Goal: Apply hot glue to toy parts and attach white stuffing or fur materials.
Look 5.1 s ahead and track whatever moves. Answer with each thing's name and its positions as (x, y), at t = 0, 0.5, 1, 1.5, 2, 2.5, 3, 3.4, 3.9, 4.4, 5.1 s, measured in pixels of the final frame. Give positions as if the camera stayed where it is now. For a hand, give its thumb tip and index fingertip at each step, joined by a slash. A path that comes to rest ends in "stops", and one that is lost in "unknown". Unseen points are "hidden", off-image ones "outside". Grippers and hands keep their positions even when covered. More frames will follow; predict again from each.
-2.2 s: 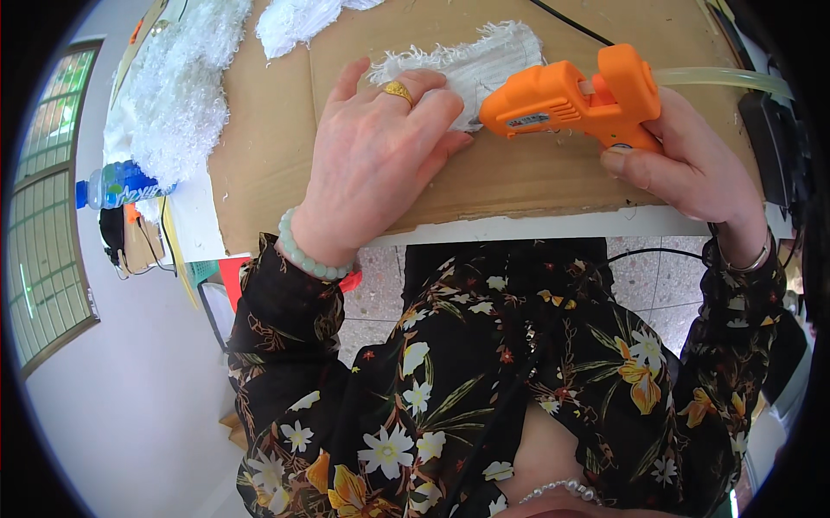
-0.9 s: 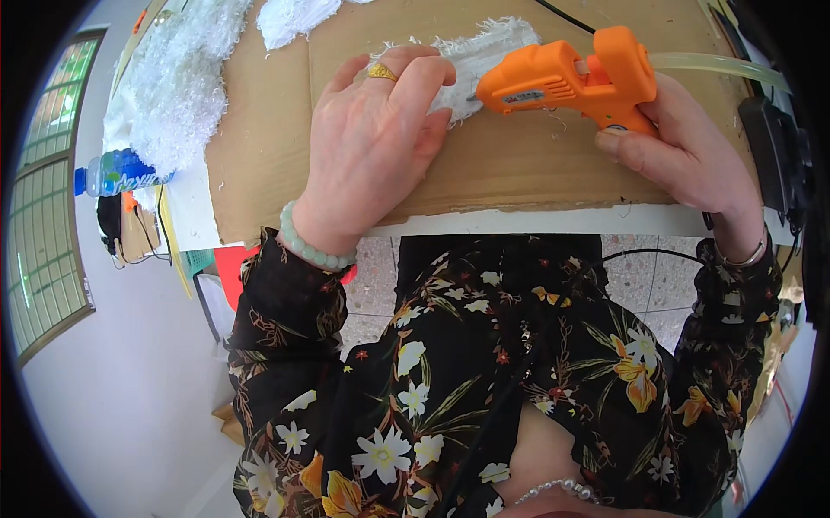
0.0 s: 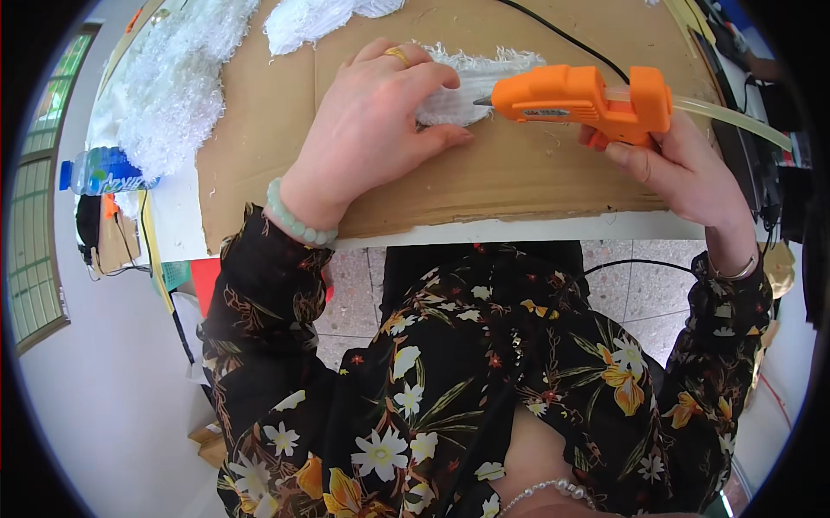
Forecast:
orange hot glue gun: (594, 101) (603, 111) (615, 112) (616, 98) (615, 94) (647, 76) (648, 84) (646, 90) (640, 94) (631, 92) (595, 99)
left hand: (454, 125)/(445, 88) (474, 133)/(461, 103) (485, 133)/(480, 95) (476, 132)/(468, 96) (480, 138)/(459, 107) (470, 123)/(444, 101) (454, 113)/(437, 97) (441, 89)/(422, 89) (424, 147)/(404, 114) (444, 154)/(432, 111) (475, 112)/(485, 63)
right hand: (609, 152)/(590, 120) (614, 160)/(605, 120) (627, 159)/(621, 128) (625, 145)/(624, 121) (626, 141)/(626, 119) (668, 117)/(635, 109) (666, 122)/(629, 112) (666, 126)/(627, 118) (661, 135)/(620, 119) (650, 123)/(616, 118) (605, 143)/(598, 107)

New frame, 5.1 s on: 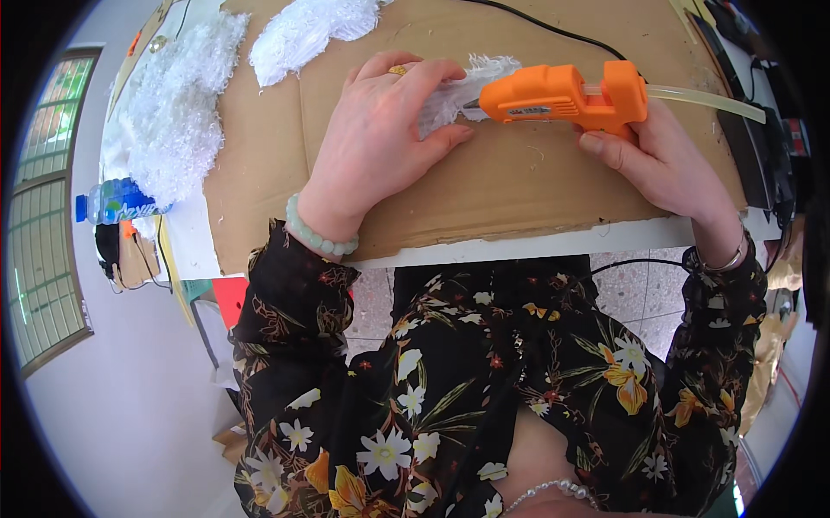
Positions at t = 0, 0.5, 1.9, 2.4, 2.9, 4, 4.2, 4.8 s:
orange hot glue gun: (575, 98) (568, 100) (580, 96) (594, 101) (614, 104) (635, 98) (626, 98) (620, 98)
left hand: (454, 126)/(456, 76) (454, 126)/(458, 75) (454, 124)/(461, 80) (452, 116)/(455, 83) (447, 117)/(455, 83) (462, 111)/(468, 76) (452, 112)/(455, 80) (466, 117)/(475, 110)
right hand: (587, 144)/(579, 106) (580, 140)/(582, 110) (593, 137)/(595, 107) (610, 145)/(604, 114) (627, 148)/(619, 115) (643, 137)/(624, 127) (633, 140)/(616, 134) (626, 133)/(622, 146)

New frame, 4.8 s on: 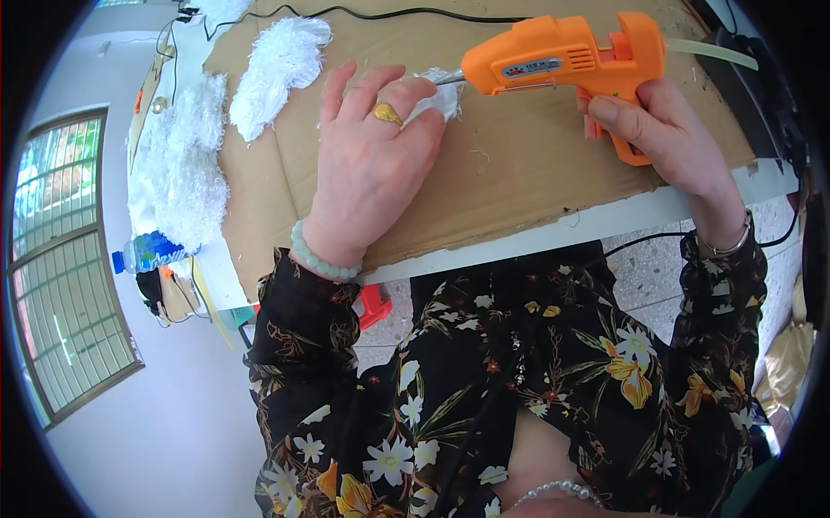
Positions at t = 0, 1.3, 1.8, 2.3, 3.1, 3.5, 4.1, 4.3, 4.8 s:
orange hot glue gun: (576, 65) (574, 65) (573, 65) (574, 63) (587, 44) (586, 38) (569, 24) (561, 18) (489, 27)
white furry fabric piece: (396, 111) (388, 108) (388, 107) (386, 109) (402, 110) (354, 80) (381, 108) (405, 121) (433, 124)
left hand: (427, 129)/(430, 121) (401, 138)/(406, 130) (388, 121)/(388, 113) (402, 112)/(388, 88) (411, 70)/(397, 50) (331, 37)/(339, 38) (382, 119)/(375, 76) (407, 139)/(400, 101) (443, 156)/(425, 119)
right hand: (588, 103)/(596, 118) (585, 99)/(593, 118) (586, 101)/(593, 119) (588, 106)/(579, 105) (604, 83)/(579, 79) (596, 85)/(579, 79) (582, 67)/(566, 73) (578, 55)/(565, 55) (514, 72)/(519, 43)

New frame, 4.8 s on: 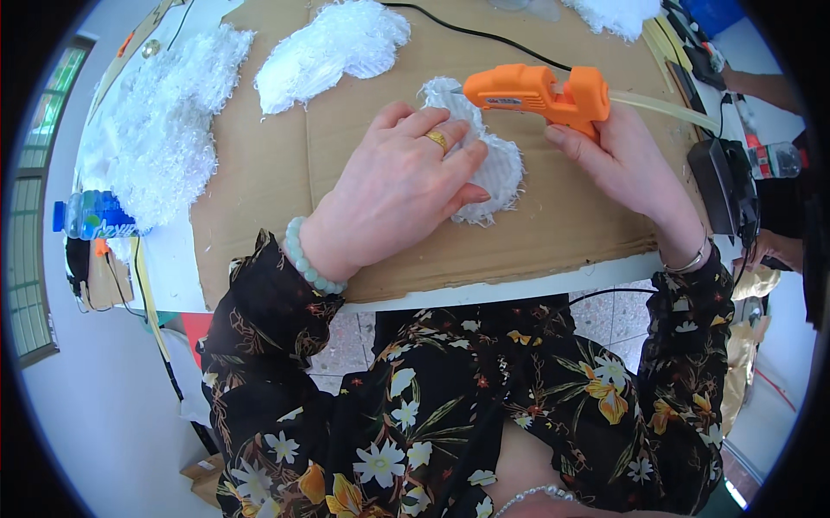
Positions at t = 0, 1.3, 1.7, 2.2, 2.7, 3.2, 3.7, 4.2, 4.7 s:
orange hot glue gun: (542, 95) (537, 93) (552, 95) (535, 86) (542, 81) (521, 81) (585, 63) (537, 82) (538, 81)
left hand: (475, 191)/(471, 153) (479, 202)/(482, 157) (488, 197)/(484, 156) (476, 199)/(486, 150) (476, 193)/(471, 153) (476, 193)/(472, 156) (446, 131)/(449, 122) (387, 69)/(396, 59) (401, 88)/(431, 66)
right hand: (553, 137)/(557, 114) (552, 130)/(557, 100) (567, 131)/(571, 101) (555, 119)/(568, 98) (560, 115)/(570, 95) (549, 118)/(558, 95) (584, 88)/(564, 98) (519, 101)/(502, 92) (519, 103)/(504, 90)

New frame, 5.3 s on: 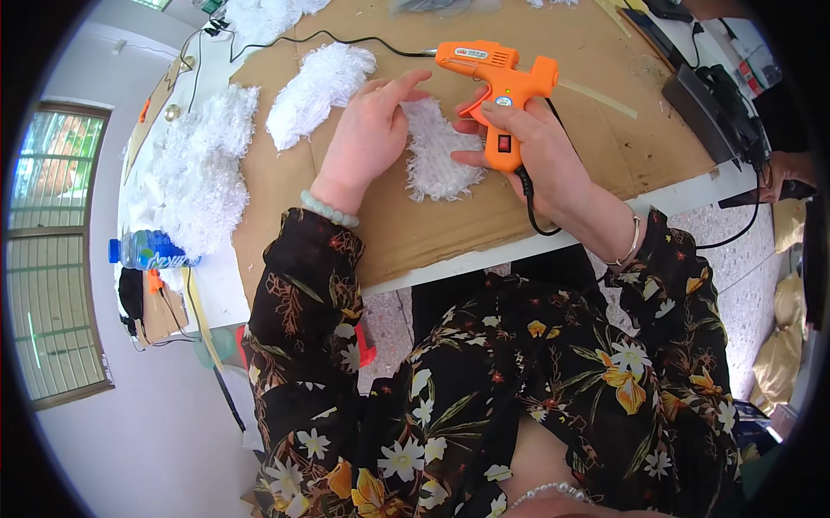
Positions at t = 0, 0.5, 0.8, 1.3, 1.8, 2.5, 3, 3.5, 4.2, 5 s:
orange hot glue gun: (503, 78) (507, 79) (504, 79) (501, 80) (498, 83) (498, 84) (502, 84) (509, 85) (517, 61) (475, 57)
left hand: (393, 111)/(426, 77) (380, 105)/(415, 67) (360, 109)/(383, 69) (378, 116)/(399, 77) (380, 123)/(409, 83) (376, 118)/(388, 71) (398, 115)/(417, 57) (394, 114)/(402, 47) (322, 101)/(333, 82) (234, 339)/(228, 331)
right hand: (489, 103)/(479, 97) (492, 104)/(481, 101) (491, 105)/(478, 100) (486, 107)/(475, 102) (484, 114)/(473, 107) (482, 114)/(472, 106) (485, 113)/(474, 108) (493, 107)/(481, 101) (490, 81)/(468, 72) (456, 91)/(449, 82)

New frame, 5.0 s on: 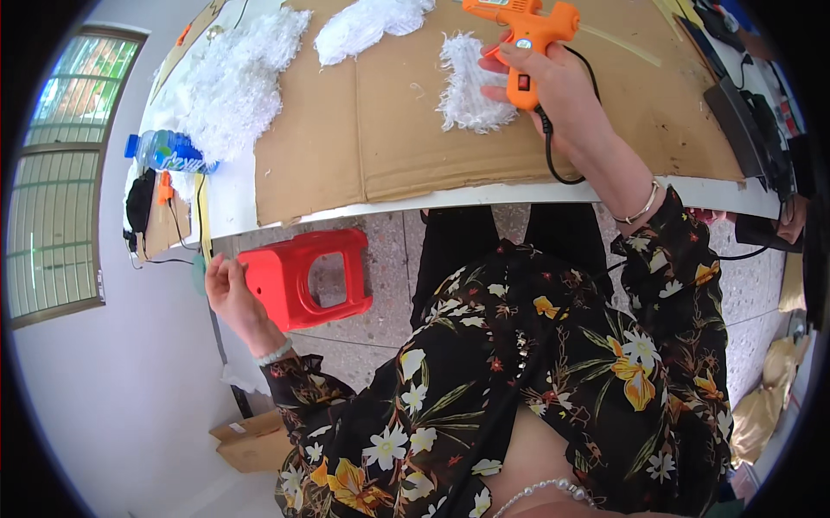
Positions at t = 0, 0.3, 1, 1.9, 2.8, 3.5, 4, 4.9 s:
orange hot glue gun: (527, 22) (563, 20) (657, 63) (652, 81) (653, 89) (648, 86) stops
white furry fabric piece: (473, 85) (473, 85) (473, 85) (473, 85) (473, 85) (473, 85) (473, 85) (429, 41)
left hand: (226, 261)/(222, 251) (264, 236)/(257, 223) (398, 144)/(383, 109) (428, 87)/(475, 44) (364, 38)/(374, 46) (391, 49)/(412, 25) (354, 50)/(369, 39) (416, 63)/(454, 17)
right hand: (504, 45)/(498, 41) (599, 54)/(558, 12) (646, 83)/(629, 63) (643, 104)/(629, 86) (642, 109)/(631, 96) (637, 107)/(626, 91) (639, 108)/(629, 90) (638, 103)/(630, 86)

